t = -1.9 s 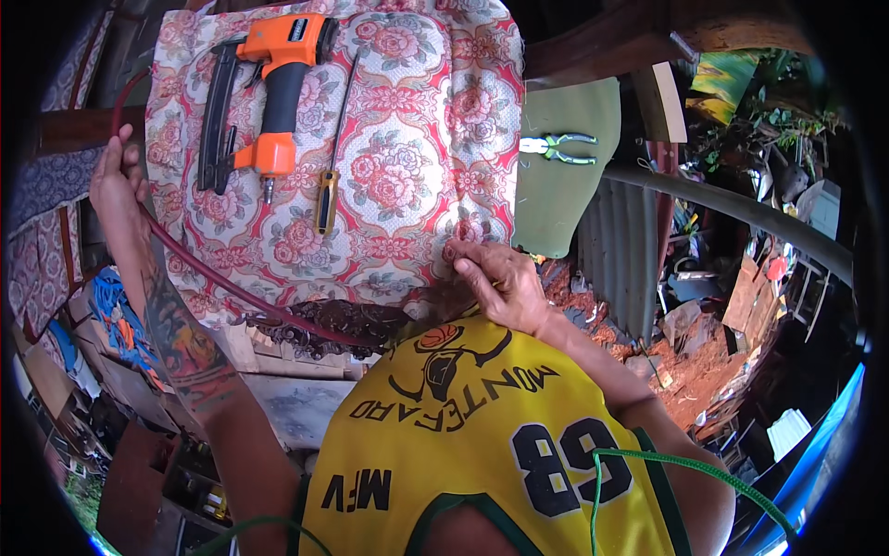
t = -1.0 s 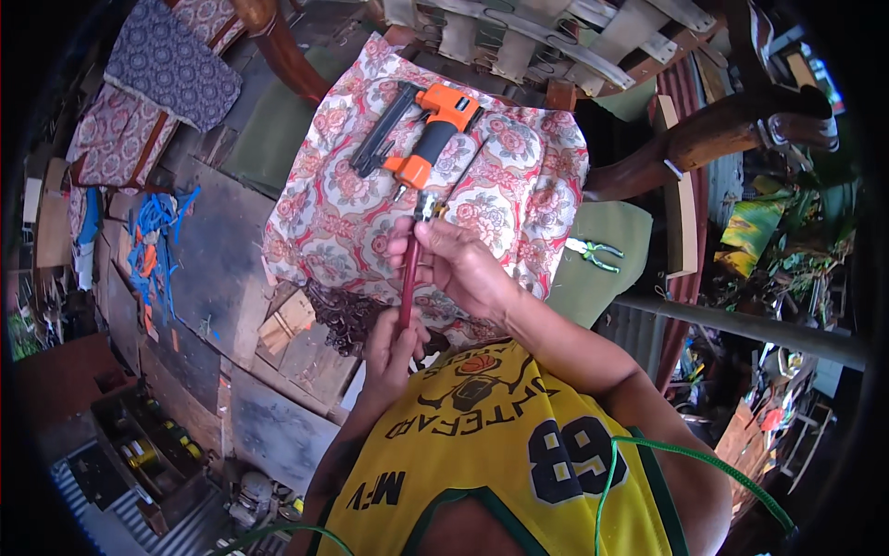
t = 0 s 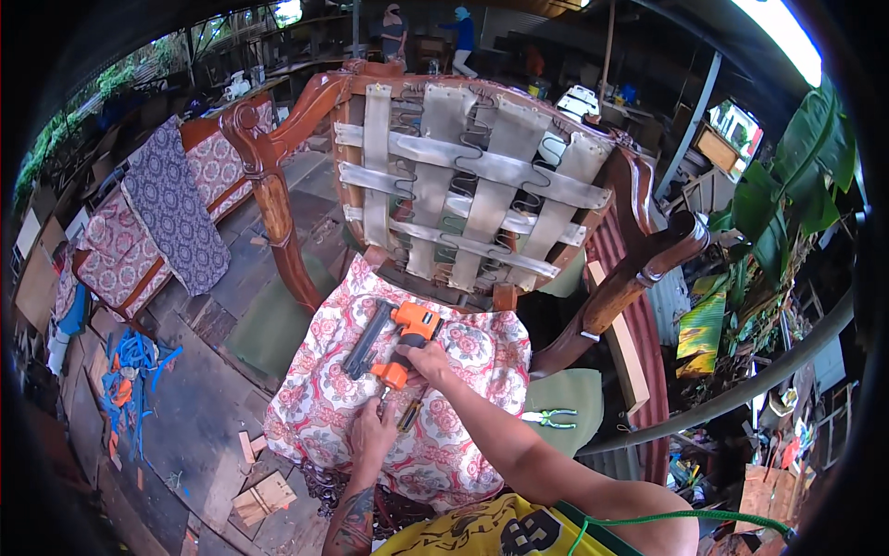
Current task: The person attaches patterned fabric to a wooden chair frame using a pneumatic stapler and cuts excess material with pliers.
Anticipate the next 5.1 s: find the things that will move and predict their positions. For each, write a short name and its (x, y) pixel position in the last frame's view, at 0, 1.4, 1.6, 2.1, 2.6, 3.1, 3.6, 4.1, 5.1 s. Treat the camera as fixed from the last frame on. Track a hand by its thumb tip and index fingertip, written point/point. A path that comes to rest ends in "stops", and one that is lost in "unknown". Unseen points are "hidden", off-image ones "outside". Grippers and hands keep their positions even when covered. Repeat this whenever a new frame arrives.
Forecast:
orange pneumatic stapler: (400, 341) (412, 363) (429, 369) (552, 367) (586, 381) (561, 403) (534, 398) (523, 402) (505, 411)
red air hose: (379, 407) (398, 431) (422, 457) (505, 497) (575, 454) (574, 456) (568, 445) (563, 446) (558, 453)
red floral fabric: (403, 382) (403, 382) (403, 382) (403, 382) (455, 427) (453, 428) (454, 425) (457, 430) (448, 443)
left hand: (395, 405)/(380, 404) (411, 417)/(402, 417) (441, 444)/(423, 438) (593, 448)/(570, 426) (478, 445)/(472, 424) (506, 437)/(484, 425) (511, 435)/(485, 423) (509, 446)/(484, 437) (508, 451)/(488, 437)
right hand: (398, 345)/(405, 359) (407, 367)/(416, 355) (424, 385)/(432, 365) (559, 361)/(545, 343) (617, 416)/(593, 395) (587, 426)/(573, 416) (553, 415)/(545, 403) (543, 416)/(534, 405) (526, 420)/(516, 412)

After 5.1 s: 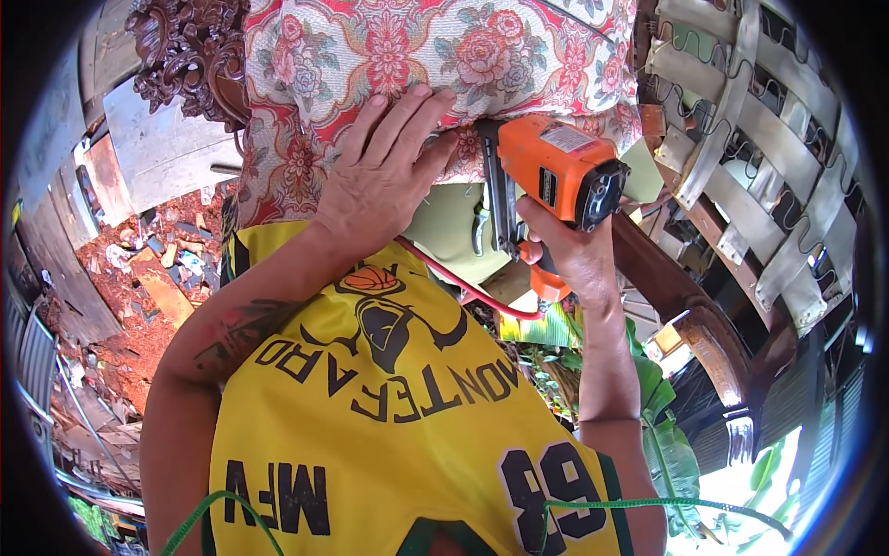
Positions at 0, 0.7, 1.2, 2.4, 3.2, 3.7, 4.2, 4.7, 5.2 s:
orange pneumatic stapler: (549, 178) (547, 175) (543, 174) (555, 272) (535, 272) (532, 271) (517, 274) (523, 274) (516, 276)
red air hose: (472, 289) (469, 295) (469, 293) (507, 308) (492, 306) (488, 303) (476, 303) (485, 302) (477, 303)
red floral fabric: (431, 69) (423, 69) (424, 62) (531, 93) (522, 88) (531, 93) (515, 98) (523, 94) (509, 92)
left hand: (430, 182)/(452, 139) (442, 159)/(452, 137) (440, 161)/(447, 143) (477, 177)/(486, 120) (491, 95)/(520, 36) (448, 118)/(476, 57) (461, 86)/(473, 56) (427, 126)/(455, 61) (438, 112)/(457, 53)
right hand: (518, 210)/(522, 182) (518, 215)/(512, 180) (507, 205)/(508, 171) (522, 298)/(531, 275) (501, 306)/(514, 279) (498, 311)/(513, 286) (489, 318)/(499, 299) stops

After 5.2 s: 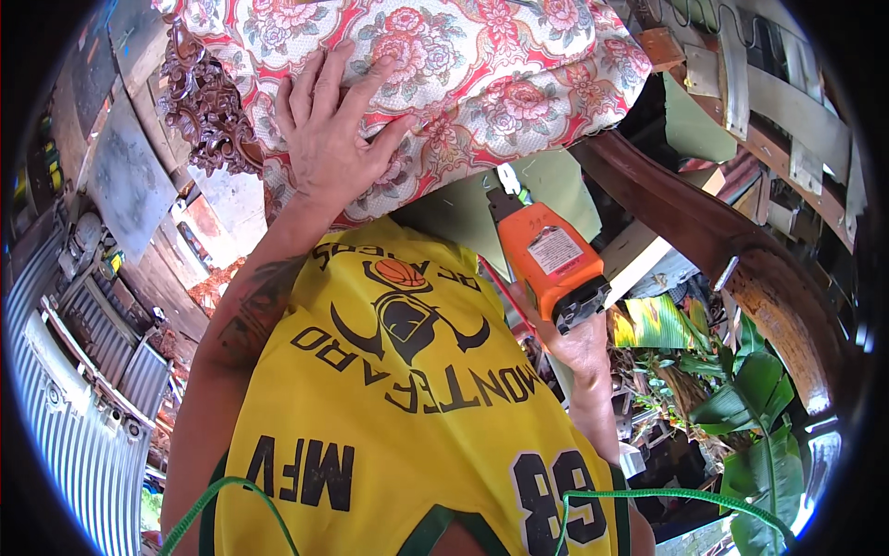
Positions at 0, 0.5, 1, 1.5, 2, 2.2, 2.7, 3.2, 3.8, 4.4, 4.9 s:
orange pneumatic stapler: (547, 260) (555, 277) (542, 269) (543, 266) (547, 263) (544, 262) (559, 255) (582, 195) (555, 136) (542, 117) (540, 120)
red air hose: (507, 295) (520, 335) hidden hidden hidden hidden hidden (524, 294) (513, 271) (499, 276) (496, 281)
left hand: (408, 117)/(389, 64) (403, 117)/(388, 61) (440, 106)/(399, 39) (398, 110)/(388, 56) (397, 111)/(393, 61) (451, 143)/(462, 97) (476, 145)/(476, 95) (479, 142)/(479, 99) (467, 162)/(475, 122) (465, 142)/(472, 119) (468, 142)/(460, 129)
right hand: (528, 307)/(529, 286) (518, 315)/(527, 290) (513, 313)/(520, 285) (513, 306)/(524, 278) (514, 302)/(526, 289) (516, 302)/(526, 287) (523, 294)/(533, 270) (543, 229)/(552, 199) (522, 169)/(532, 138) (510, 152)/(520, 132) (505, 152)/(513, 132)

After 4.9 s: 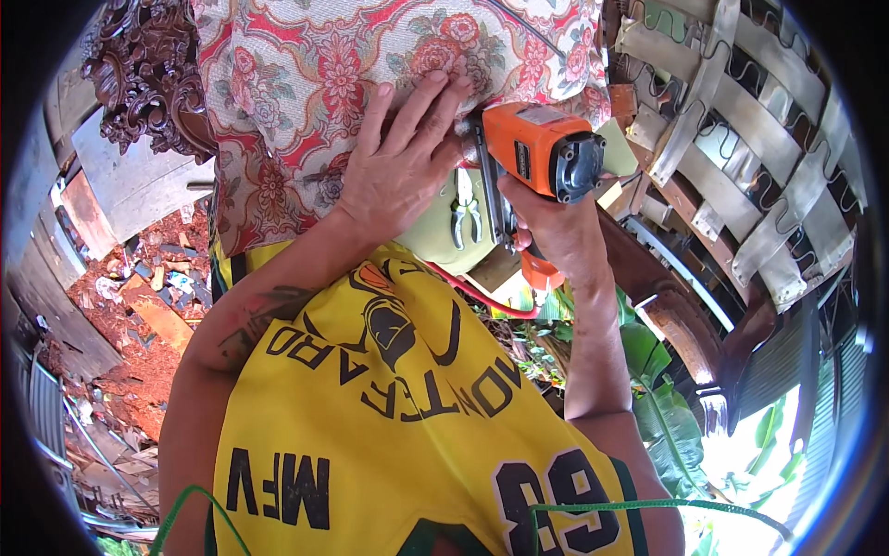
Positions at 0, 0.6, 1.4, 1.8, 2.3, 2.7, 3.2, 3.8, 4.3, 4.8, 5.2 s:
orange pneumatic stapler: (538, 163) (501, 278) (475, 283) (468, 281) (471, 286) (461, 284) (453, 286) (498, 283) (528, 287) (518, 311) (638, 213)
red air hose: (479, 295) (480, 341) (452, 309) (447, 303) (453, 325) (455, 332) (459, 342) (463, 355) (440, 349) (414, 367) (430, 415)
red floral fabric: (410, 72) (384, 55) (390, 61) (384, 61) (382, 61) (375, 51) (385, 53) (382, 55) (383, 71) (383, 73) (377, 54)
left hand: (452, 157)/(445, 142) (446, 168)/(470, 124) (373, 144)/(385, 91) (383, 137)/(397, 63) (336, 159)/(343, 84) (377, 156)/(420, 123) (391, 129)/(444, 93) (353, 177)/(390, 143) (308, 197)/(334, 169) (283, 205)/(302, 177) (352, 164)/(400, 123)
right hand: (501, 183)/(505, 163) (477, 302)/(485, 281) (460, 317)/(466, 301) (454, 317)/(460, 301) (454, 319)/(461, 306) (447, 322)/(451, 306) (439, 325)/(446, 306) (468, 318)/(485, 287) (484, 326)/(499, 299) (477, 339)/(493, 311) (728, 235)/(672, 181)

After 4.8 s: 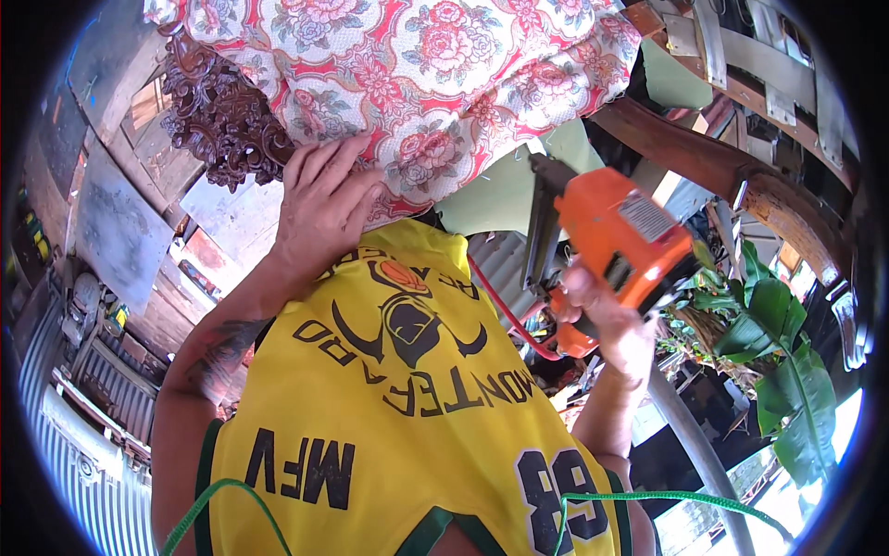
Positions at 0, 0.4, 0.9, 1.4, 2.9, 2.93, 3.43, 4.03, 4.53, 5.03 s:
orange pneumatic stapler: (611, 246) (658, 75) outside outside outside stops
red air hose: (503, 309) (471, 302) (304, 59) (203, 119) (234, 73) stops
yellow and black screwdriver: outside outside outside outside outside outside (566, 210) (580, 217) (541, 196) (518, 191)
red floral fabric: (424, 72) (411, 59) outside outside outside outside (457, 26) (457, 57) (455, 63) (432, 57)
left hand: (372, 193)/(380, 167) (417, 146)/(441, 100) (276, 52)/(306, 54) outside (465, 3)/outside (460, 4)/outside (559, 188)/(553, 181) (460, 94)/(438, 26) (475, 144)/(471, 123) (489, 130)/(487, 146)
right hand: (565, 274)/(583, 248) (728, 44)/(648, 27) outside outside (464, 124)/(456, 119) (455, 109)/(452, 102) (523, 207)/(533, 178) (566, 251)/(562, 230) (539, 229)/(532, 206) (518, 224)/(508, 210)

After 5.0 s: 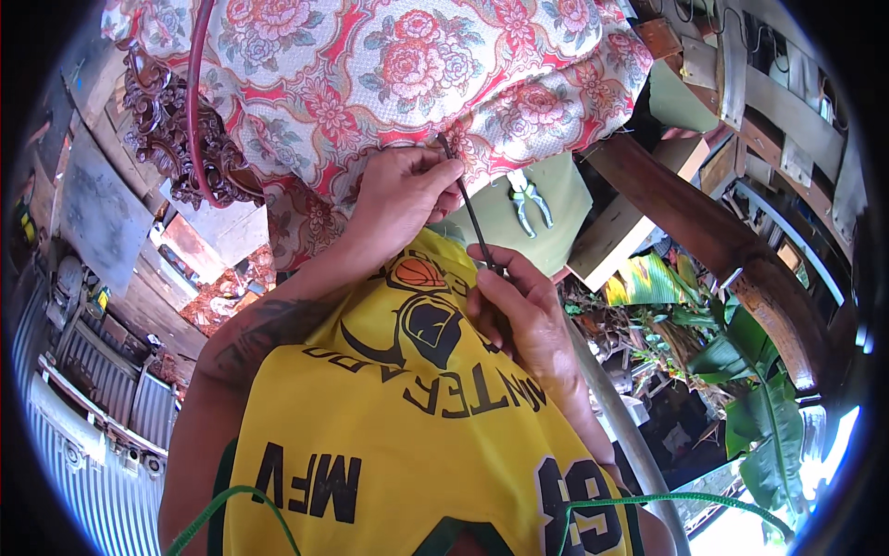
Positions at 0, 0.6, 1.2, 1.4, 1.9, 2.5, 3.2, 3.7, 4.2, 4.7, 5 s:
yellow and black screwdriver: (482, 243) (462, 253) (450, 253) (447, 252) (440, 244) (437, 244) (434, 236) (432, 250) (429, 245) stops
red floral fabric: (396, 83) (393, 73) (388, 74) (385, 72) (384, 71) (393, 72) stops
left hand: (461, 162)/(458, 178) (455, 169)/(455, 185) (449, 174)/(455, 190) (447, 174)/(456, 190) (443, 174)/(453, 193) (440, 172)/(451, 191) (437, 174)/(448, 192) stops
right hand: (481, 274)/(475, 250) (470, 275)/(467, 241) (453, 279)/(457, 245) (450, 280)/(456, 244) (433, 285)/(446, 250) (435, 287)/(446, 250) (432, 287)/(452, 235) (430, 300)/(448, 247) (423, 293)/(445, 239) stops

